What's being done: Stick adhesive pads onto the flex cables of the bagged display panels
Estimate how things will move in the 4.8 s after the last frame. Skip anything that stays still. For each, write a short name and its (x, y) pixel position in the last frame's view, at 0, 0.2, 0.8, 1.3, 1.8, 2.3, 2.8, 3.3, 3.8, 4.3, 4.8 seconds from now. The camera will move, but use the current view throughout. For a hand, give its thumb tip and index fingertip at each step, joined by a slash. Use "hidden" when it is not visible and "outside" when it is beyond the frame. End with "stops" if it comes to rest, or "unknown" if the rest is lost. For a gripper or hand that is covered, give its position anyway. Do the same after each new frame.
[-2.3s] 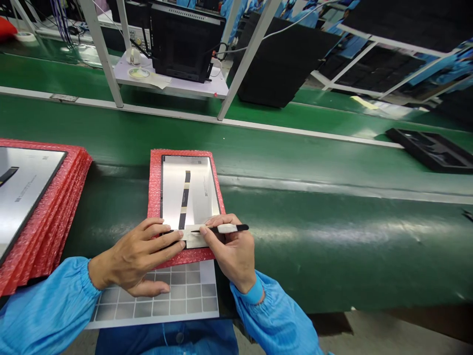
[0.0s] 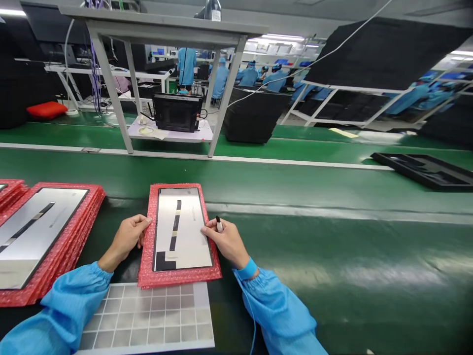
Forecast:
black tweezers with white band: (219, 225) (219, 224) (219, 226) (217, 225) (217, 224) (220, 221) (218, 222) (218, 222) (217, 222) (228, 221) (292, 286)
display panel on red bubble bag: (180, 230) (179, 230) (178, 230) (178, 229) (180, 229) (133, 239) (12, 240) (22, 234) (26, 233) (49, 227) (49, 227)
grey adhesive pad: (171, 255) (171, 257) (169, 257) (168, 256) (170, 253) (114, 267) outside outside hidden hidden hidden
left hand: (154, 219)/(147, 229) (155, 219)/(148, 229) (153, 219)/(147, 230) (155, 219)/(148, 230) (154, 212)/(152, 219) (118, 223)/(116, 216) (9, 213)/outside (11, 212)/outside (33, 248)/(34, 228) (23, 250)/(31, 232) (151, 345)/(171, 334)
right hand: (202, 229)/(207, 231) (202, 228)/(206, 230) (200, 230)/(209, 232) (199, 229)/(210, 232) (200, 227)/(210, 226) (207, 219)/(210, 223) (203, 221)/(207, 224) (203, 222)/(207, 225) (203, 221)/(207, 225) (212, 218)/(214, 222) (314, 259)/(270, 267)

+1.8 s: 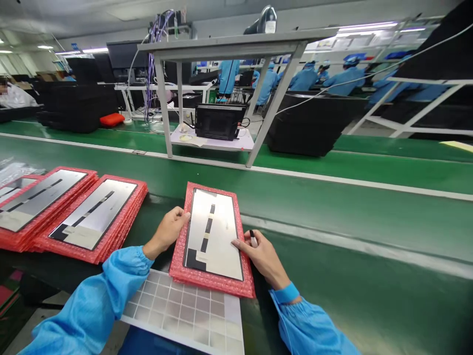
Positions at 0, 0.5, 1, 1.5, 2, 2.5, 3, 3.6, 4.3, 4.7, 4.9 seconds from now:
black tweezers with white band: (253, 240) (258, 237) (254, 237) (254, 237) (254, 237) (268, 239) (357, 338) outside outside stops
display panel on red bubble bag: (214, 235) (175, 232) (92, 214) (96, 211) (99, 211) (112, 209) stops
grey adhesive pad: (201, 256) (155, 254) (64, 231) (68, 226) hidden hidden hidden hidden hidden hidden hidden
left hand: (191, 213)/(187, 220) (163, 216)/(159, 210) (90, 194)/(83, 203) (91, 194)/(81, 196) (99, 223)/(100, 209) (94, 223)/(98, 211) (181, 334)/(201, 332) outside outside stops
right hand: (233, 238)/(244, 240) (243, 232)/(244, 237) (238, 233)/(242, 237) (238, 233)/(241, 238) (238, 233)/(241, 238) (249, 231)/(250, 237) (396, 313)/(323, 305) outside outside stops

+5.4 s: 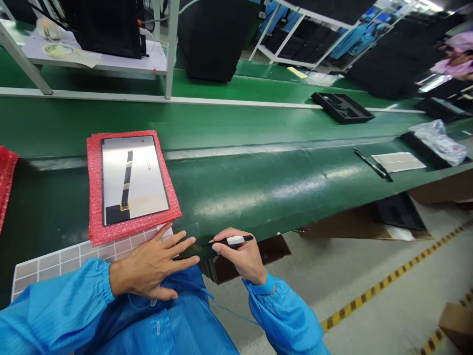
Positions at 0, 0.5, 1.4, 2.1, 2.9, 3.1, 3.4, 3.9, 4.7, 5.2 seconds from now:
black tweezers with white band: (231, 240) (185, 198) (155, 192) (156, 192) (161, 188) (161, 187) (161, 187) (182, 189) (196, 227) (195, 227)
small yellow tape piece: hidden (148, 210) (124, 205) stops
left hand: (174, 293)/(199, 259) (128, 239)/(133, 229) (108, 228)/(113, 220) (116, 243)/(125, 213) (124, 254)/(136, 214) (115, 251)/(130, 216) (110, 247)/(122, 213) (110, 247)/(119, 225) (165, 275)/(178, 245) (165, 279)/(178, 246)
right hand: (211, 243)/(214, 242) (165, 203)/(175, 201) (138, 196)/(148, 196) (139, 196)/(149, 197) (142, 188)/(154, 190) (143, 188)/(154, 191) (143, 188)/(154, 190) (163, 189)/(170, 191) (182, 231)/(181, 231) (181, 232)/(183, 231)

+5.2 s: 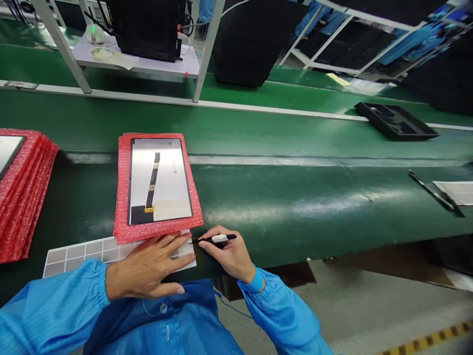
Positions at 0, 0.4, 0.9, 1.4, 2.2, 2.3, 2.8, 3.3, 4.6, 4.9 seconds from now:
black tweezers with white band: (215, 239) (222, 241) (218, 246) (221, 213) (184, 201) stops
grey adhesive pad: hidden hidden hidden (179, 218) (151, 210) stops
left hand: (179, 288)/(195, 255) (174, 295)/(195, 256) (174, 295)/(196, 255) (171, 285)/(178, 270) (134, 226)/(139, 217) (134, 226)/(139, 217) (135, 229)/(140, 218) (134, 240)/(140, 219) stops
right hand: (200, 241)/(202, 241) (204, 244)/(206, 243) (202, 248)/(204, 249) (200, 213)/(209, 212) (169, 202)/(178, 204) stops

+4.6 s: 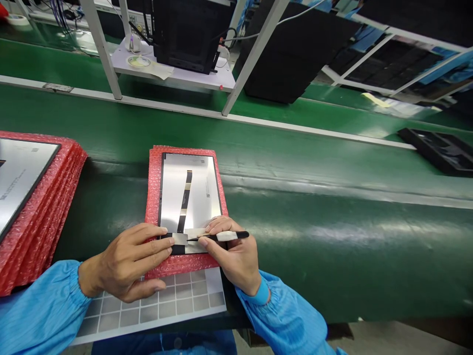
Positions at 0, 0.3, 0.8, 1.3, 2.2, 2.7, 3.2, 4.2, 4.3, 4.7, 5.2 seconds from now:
black tweezers with white band: (221, 237) (221, 236) (220, 237) (219, 237) (227, 234) (228, 233) (229, 232) (227, 237) (226, 238) (224, 236) (229, 228)
left hand: (162, 284)/(172, 252) (163, 282)/(172, 252) (164, 282)/(173, 253) (169, 293)/(183, 251) (167, 303)/(190, 251) (161, 294)/(173, 251) (163, 296)/(185, 249) (162, 288)/(183, 246) (163, 287)/(184, 246) (163, 292)/(186, 250) (151, 190)/(145, 189)

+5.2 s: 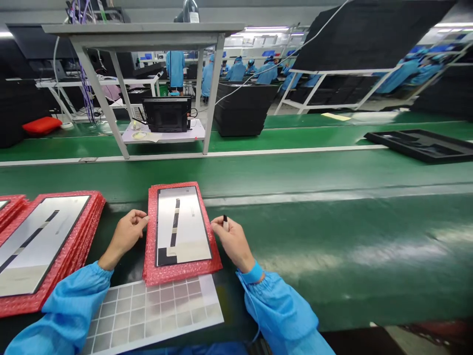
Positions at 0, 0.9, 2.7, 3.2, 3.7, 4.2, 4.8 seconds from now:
black tweezers with white band: (209, 237) (217, 228) (224, 223) (227, 223) (228, 224) (262, 250) (271, 303)
display panel on red bubble bag: (180, 226) (178, 227) (27, 241) (36, 240) (43, 237) (43, 237) hidden
grey adhesive pad: (171, 251) (171, 252) outside hidden hidden hidden hidden
left hand: (150, 216)/(147, 218) (152, 214)/(150, 223) (19, 226)/(8, 233) (12, 246)/(13, 235) (4, 263)/(13, 244) unknown

